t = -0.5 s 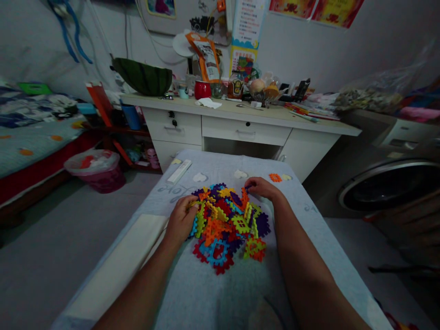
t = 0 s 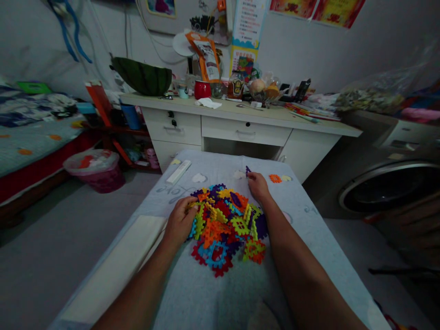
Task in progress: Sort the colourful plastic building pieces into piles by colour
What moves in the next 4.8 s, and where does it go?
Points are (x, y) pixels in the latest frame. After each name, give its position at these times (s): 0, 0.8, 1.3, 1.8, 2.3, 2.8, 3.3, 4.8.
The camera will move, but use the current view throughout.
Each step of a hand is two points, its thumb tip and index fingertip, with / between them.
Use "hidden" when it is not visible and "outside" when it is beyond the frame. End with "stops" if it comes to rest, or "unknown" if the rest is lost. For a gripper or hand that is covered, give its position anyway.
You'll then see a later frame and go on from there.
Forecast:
purple square piece: (236, 199) (236, 199) (236, 199) (236, 199) (236, 199) (246, 176) stops
orange building piece: (243, 201) (243, 201) (243, 201) (243, 201) (243, 201) (243, 201) (243, 201) (284, 179)
right hand: (252, 181)/(248, 176) (248, 180)/(246, 177) (251, 182)/(246, 180) (246, 184)/(242, 179) (233, 197)/(233, 195) (247, 177)/(250, 174) (251, 181)/(246, 175) (287, 183)/(287, 179)

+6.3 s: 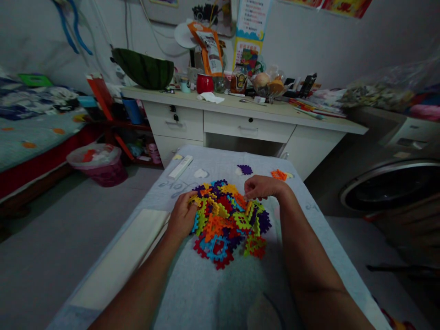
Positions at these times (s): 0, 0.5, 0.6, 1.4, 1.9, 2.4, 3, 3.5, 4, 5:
yellow square piece: (230, 190) (255, 206) (255, 205) (291, 193) stops
lime green open-centre piece: hidden hidden hidden (258, 203) (258, 203) (257, 204) (276, 197) (299, 216) (300, 215) (302, 218)
lime green solid square piece: (256, 225) (256, 225) (256, 225) (256, 225) (256, 225) (256, 225) (256, 225) (256, 225) (256, 225) (307, 223)
right hand: (245, 202)/(249, 198) (258, 206)/(255, 201) (259, 204)/(258, 201) (296, 195)/(299, 195) (289, 200)/(285, 194) (265, 207)/(263, 199) (283, 195)/(276, 201) (302, 217)/(303, 211) (295, 222)/(295, 211) (302, 215)/(301, 206)

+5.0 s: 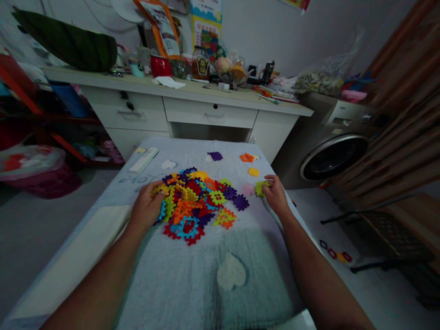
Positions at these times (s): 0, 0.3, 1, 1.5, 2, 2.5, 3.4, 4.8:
right hand: (263, 187)/(262, 180) (264, 186)/(265, 184) (257, 192)/(258, 184) (254, 185)/(255, 179) (240, 164)/(242, 165) unknown

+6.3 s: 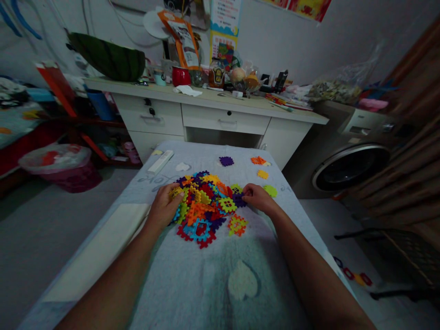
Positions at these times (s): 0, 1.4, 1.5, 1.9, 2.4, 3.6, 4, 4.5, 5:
purple square piece: (240, 199) (228, 161) stops
red triangle piece: hidden hidden hidden (236, 196) (253, 192) (275, 210) (278, 210) stops
lime green building piece: hidden hidden hidden hidden (240, 207) (240, 207) (241, 205) (270, 189) (270, 190)
right hand: (244, 199)/(244, 196) (237, 164)/(240, 162) (239, 166)/(240, 164) (238, 196)/(239, 197) (258, 194)/(259, 193) (277, 214)/(274, 210) (243, 215)/(243, 201) (265, 194)/(267, 183) (275, 189)/(274, 186)

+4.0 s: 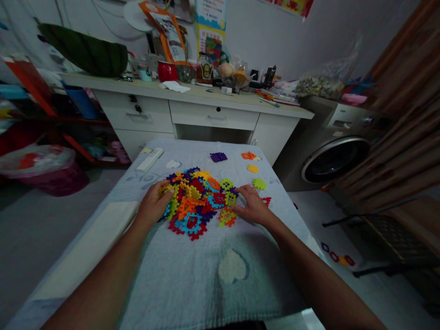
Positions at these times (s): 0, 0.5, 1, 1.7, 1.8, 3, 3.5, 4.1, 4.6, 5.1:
lime green building piece: (231, 199) (258, 183) (259, 183) (260, 183) (260, 183) hidden hidden hidden hidden hidden
lime green window piece: (226, 185) (226, 185) (226, 185) (228, 187) (229, 188) (254, 181) (252, 176) stops
purple square piece: (234, 192) (234, 192) (234, 192) (234, 192) (234, 192) (234, 192) (234, 194) (236, 185) (224, 158) (217, 156)
right hand: (233, 207)/(233, 194) (254, 187)/(256, 177) (264, 182)/(262, 179) (234, 195)/(230, 190) (235, 194)/(231, 191) (254, 187)/(255, 183) (238, 201)/(231, 191) (242, 184)/(239, 184) (229, 160)/(231, 160) (228, 166)/(228, 164)

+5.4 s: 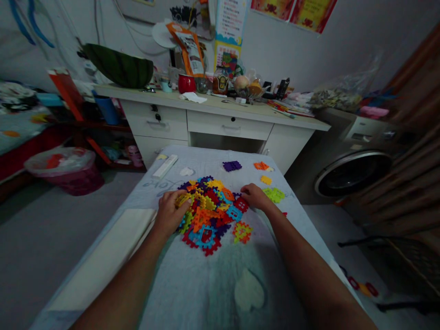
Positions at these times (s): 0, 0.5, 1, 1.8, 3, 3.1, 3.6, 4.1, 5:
purple triangle piece: (238, 195) (240, 184) (240, 177) (241, 167) (241, 167) (241, 167) (241, 171) (228, 165) (235, 166)
orange building piece: (228, 194) (228, 194) (228, 194) (225, 182) (263, 163) stops

